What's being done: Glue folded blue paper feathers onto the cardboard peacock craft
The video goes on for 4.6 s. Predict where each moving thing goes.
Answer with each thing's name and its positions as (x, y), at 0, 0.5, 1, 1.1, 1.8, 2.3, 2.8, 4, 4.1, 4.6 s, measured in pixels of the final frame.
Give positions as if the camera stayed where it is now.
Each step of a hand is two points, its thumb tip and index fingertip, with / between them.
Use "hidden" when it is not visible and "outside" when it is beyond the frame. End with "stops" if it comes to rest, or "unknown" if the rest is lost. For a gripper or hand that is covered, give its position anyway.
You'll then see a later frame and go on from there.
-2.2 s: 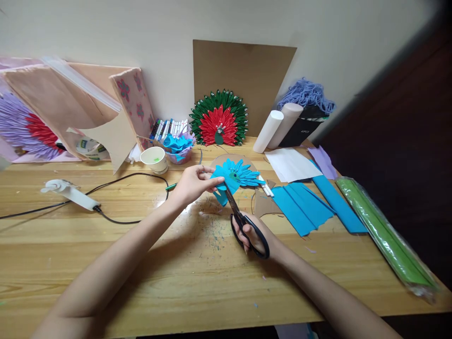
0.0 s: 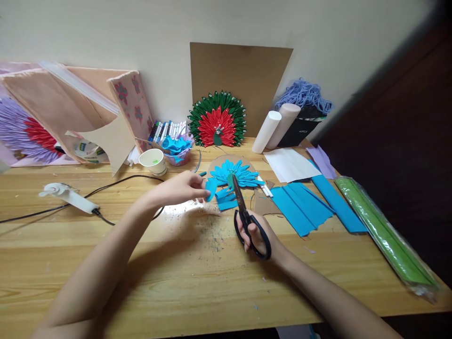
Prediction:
black scissors: (246, 219) (256, 210) (256, 206) (260, 203) (274, 186) (279, 195) stops
blue crepe paper strip: (226, 200) (226, 200) (176, 128) (178, 143) stops
folded blue paper feather: (211, 188) (197, 191) (185, 193) (185, 193) (191, 191) (194, 194) (196, 196) (196, 204) stops
left hand: (208, 196)/(205, 200) (210, 185)/(206, 183) (174, 135)/(171, 126) (167, 129)/(161, 117) (190, 192)/(189, 195) (191, 193)/(195, 196) (196, 200)/(196, 195) (198, 203)/(200, 202) stops
right hand: (251, 227)/(240, 229) (265, 213)/(246, 218) (259, 200)/(247, 212) (257, 193)/(252, 206) (271, 186)/(273, 189) (206, 203)/(204, 200) (202, 198)/(203, 193) (201, 203)/(202, 203) (202, 204)/(202, 204) (202, 203)/(201, 200)

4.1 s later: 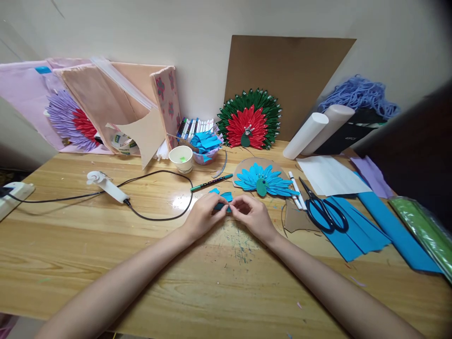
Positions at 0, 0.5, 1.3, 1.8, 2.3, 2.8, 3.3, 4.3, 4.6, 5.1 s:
left hand: (227, 207)/(228, 206) (228, 206)/(229, 204) (230, 210)/(230, 212) (229, 208)/(229, 213) (228, 208)/(229, 211) (226, 209)/(226, 215) (228, 210)/(233, 206) (228, 209)/(231, 207) (227, 210)/(227, 211) (226, 206)/(224, 206)

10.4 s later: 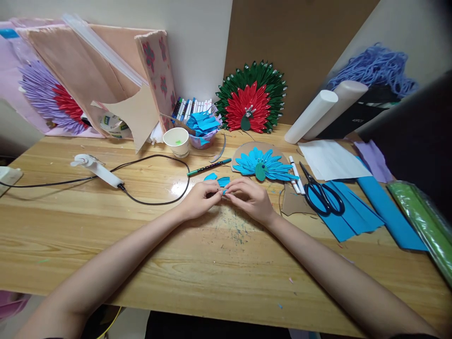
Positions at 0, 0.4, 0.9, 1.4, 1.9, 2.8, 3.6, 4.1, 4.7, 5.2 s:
left hand: (224, 192)/(220, 204) (225, 192)/(220, 204) (224, 192)/(219, 205) (227, 196)/(225, 206) (226, 198)/(226, 201) (226, 197)/(222, 201) (221, 191)/(220, 196) (223, 187)/(223, 189) (226, 192)/(224, 191) (226, 192)/(222, 193)

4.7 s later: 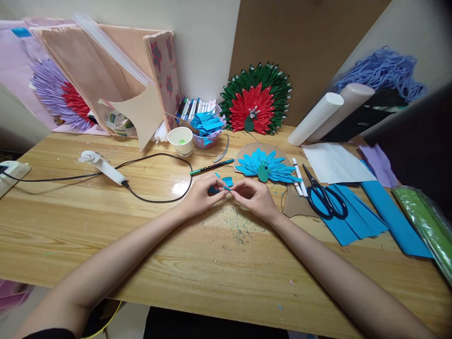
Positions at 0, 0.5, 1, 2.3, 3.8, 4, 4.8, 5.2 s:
white hot glue gun: (105, 167) (105, 167) (105, 167) (105, 167) (105, 167) (103, 170) (111, 187) (114, 187)
folded blue paper feather: (227, 189) (227, 190) (228, 193) (228, 190) (107, 198) (87, 199) stops
left hand: (229, 192)/(227, 191) (228, 192)/(225, 193) (227, 195)/(223, 197) (225, 192)/(222, 193) (95, 200)/(106, 208) (75, 202)/(90, 208) (72, 204)/(87, 214) (73, 204)/(87, 214)
right hand: (231, 194)/(232, 192) (231, 193)/(231, 190) (231, 192)/(233, 193) (232, 190)/(232, 186) (135, 182)/(138, 173) (103, 183)/(108, 179) (113, 200)/(123, 203) (116, 200)/(124, 203)

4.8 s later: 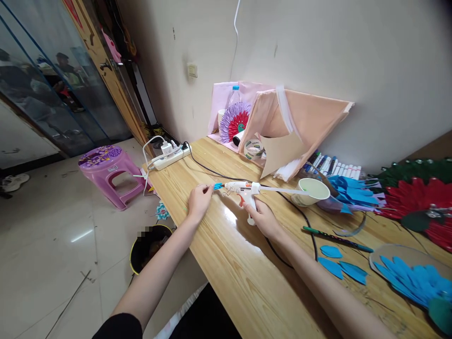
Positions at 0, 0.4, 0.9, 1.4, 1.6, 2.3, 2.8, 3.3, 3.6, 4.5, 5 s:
white hot glue gun: (244, 191) (245, 192) (246, 191) (244, 191) (244, 192) (247, 172) stops
folded blue paper feather: (218, 186) (219, 186) (218, 187) (220, 188) (220, 188) (219, 187) (261, 209) (381, 281) (373, 281) (372, 283) (373, 285)
left hand: (213, 185)/(212, 195) (214, 185)/(212, 195) (214, 185)/(213, 195) (215, 186)/(214, 196) (215, 186)/(214, 196) (215, 186)/(215, 195) (257, 204)/(252, 215) (376, 269)/(360, 280) (364, 271)/(350, 281) (367, 273)/(351, 282) (370, 275)/(353, 284)
right hand: (244, 202)/(242, 206) (243, 202)/(241, 207) (245, 202)/(243, 206) (243, 202)/(239, 202) (243, 202)/(239, 202) (245, 183)/(245, 189) (280, 206)/(275, 199) (407, 301)/(411, 293) (388, 297)/(388, 286) (393, 298)/(385, 292) (390, 297)/(387, 295)

